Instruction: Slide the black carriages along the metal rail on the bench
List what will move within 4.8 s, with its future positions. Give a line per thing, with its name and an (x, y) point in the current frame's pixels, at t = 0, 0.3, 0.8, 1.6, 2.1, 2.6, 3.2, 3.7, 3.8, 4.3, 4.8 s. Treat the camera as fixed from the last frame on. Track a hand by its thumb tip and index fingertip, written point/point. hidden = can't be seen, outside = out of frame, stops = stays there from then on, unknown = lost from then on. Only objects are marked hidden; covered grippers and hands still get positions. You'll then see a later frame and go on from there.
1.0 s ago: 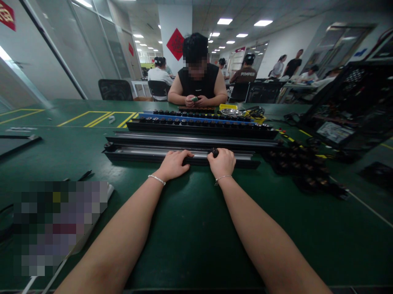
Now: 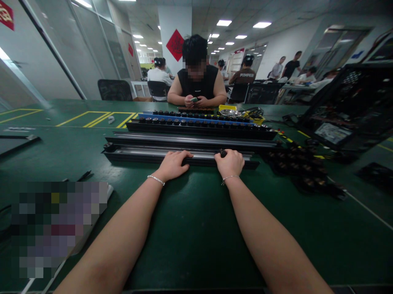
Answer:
small black wheeled carriage: (223, 153) (226, 153) (231, 153) (237, 153) (238, 155) (238, 155) (241, 155) (245, 155) (247, 155) (251, 156) (256, 156)
right hand: (220, 154)/(223, 153) (223, 154)/(226, 153) (228, 154)/(231, 153) (233, 155)/(236, 154) (234, 156)/(236, 156) (234, 156)/(236, 157) (237, 156)/(239, 157) (241, 156)/(244, 156) (242, 156)/(245, 156) (246, 156)/(249, 156) (251, 156)/(254, 156)

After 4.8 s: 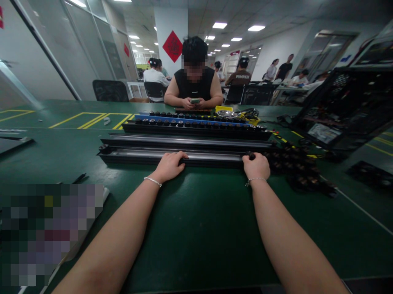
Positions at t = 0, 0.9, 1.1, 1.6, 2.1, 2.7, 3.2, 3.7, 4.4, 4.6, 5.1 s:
small black wheeled carriage: (252, 156) (258, 156) (262, 156) (281, 160) hidden hidden hidden hidden hidden hidden hidden
small black wheeled carriage: (104, 150) (104, 150) (104, 150) (104, 150) (104, 150) (103, 149) (106, 148) (109, 148) (114, 148) stops
left hand: (184, 164)/(187, 159) (184, 164)/(187, 158) (183, 164)/(187, 158) (184, 164)/(187, 159) (159, 150)/(158, 143) (124, 149)/(117, 148) (126, 151)/(117, 148) unknown
right hand: (248, 156)/(250, 156) (253, 157)/(256, 157) (257, 157)/(260, 158) (274, 164)/(277, 163) (280, 176)/(289, 173) (230, 164)/(229, 161) stops

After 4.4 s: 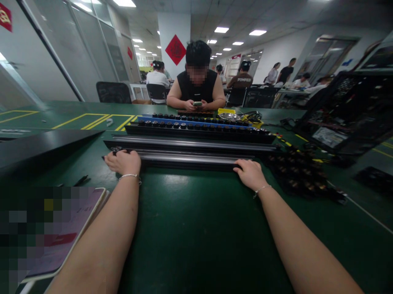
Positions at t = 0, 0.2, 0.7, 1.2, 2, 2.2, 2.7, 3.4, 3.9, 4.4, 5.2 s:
small black wheeled carriage: (117, 150) (118, 151) (119, 149) (120, 149) (131, 149) (132, 149) (137, 149) (141, 149) (142, 149) (147, 149) (153, 149)
left hand: (132, 153)/(127, 151) (132, 153)/(128, 152) (124, 151)/(113, 149) (125, 152)/(117, 148) (135, 150)/(126, 146) (137, 150)/(128, 146) (141, 150)/(134, 146) (145, 150)/(138, 146) (146, 150)/(138, 146) (151, 149)/(143, 146) (156, 149)/(149, 146)

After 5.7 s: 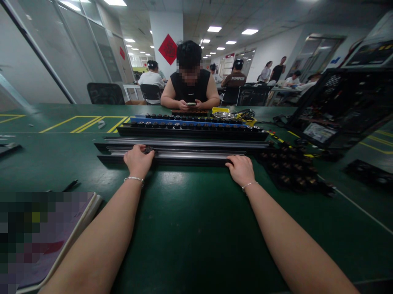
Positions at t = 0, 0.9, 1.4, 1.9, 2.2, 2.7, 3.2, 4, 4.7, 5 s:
small black wheeled carriage: (148, 150) (159, 150) (165, 150) (170, 151) (172, 151) (174, 151) (178, 152) (183, 152) (187, 153) (191, 153)
left hand: (152, 151)/(145, 147) (163, 152)/(156, 148) (167, 153)/(161, 148) (169, 154)/(166, 149) (170, 154)/(168, 150) (171, 154)/(170, 151) (172, 154)/(172, 152) (176, 158)/(178, 156) (181, 162)/(184, 156) (182, 165)/(186, 156)
right hand: (227, 163)/(226, 160) (227, 163)/(226, 160) (227, 163)/(227, 160) (227, 163)/(226, 160) (227, 163)/(227, 160) (227, 163)/(226, 160) (225, 163)/(226, 160) (224, 162)/(226, 160) (205, 161)/(207, 157) (191, 155)/(195, 151)

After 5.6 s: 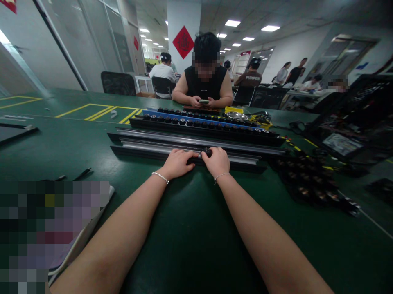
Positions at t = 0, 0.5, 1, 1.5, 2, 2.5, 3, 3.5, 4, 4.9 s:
small black wheeled carriage: (208, 152) (212, 153) (214, 153) (216, 153) (221, 154) (224, 155) (228, 155) (235, 156) (238, 157) (244, 157)
right hand: (204, 152)/(208, 153) (208, 152)/(212, 154) (210, 153)/(214, 155) (212, 153)/(215, 156) (217, 154)/(220, 157) (220, 155)/(223, 157) (224, 155)/(226, 157) (231, 156)/(233, 158) (233, 157)/(235, 158) (240, 157)/(242, 159)

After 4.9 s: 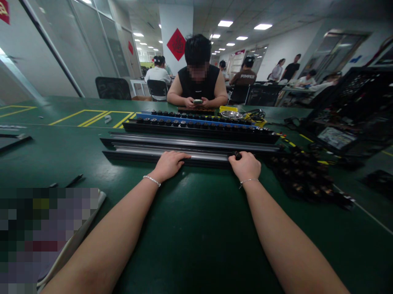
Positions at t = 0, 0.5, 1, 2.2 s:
small black wheeled carriage: (238, 155) (243, 155) (247, 156) (270, 160)
right hand: (234, 156)/(236, 157) (238, 156)/(241, 157) (244, 157)/(246, 157) (263, 160)/(264, 161)

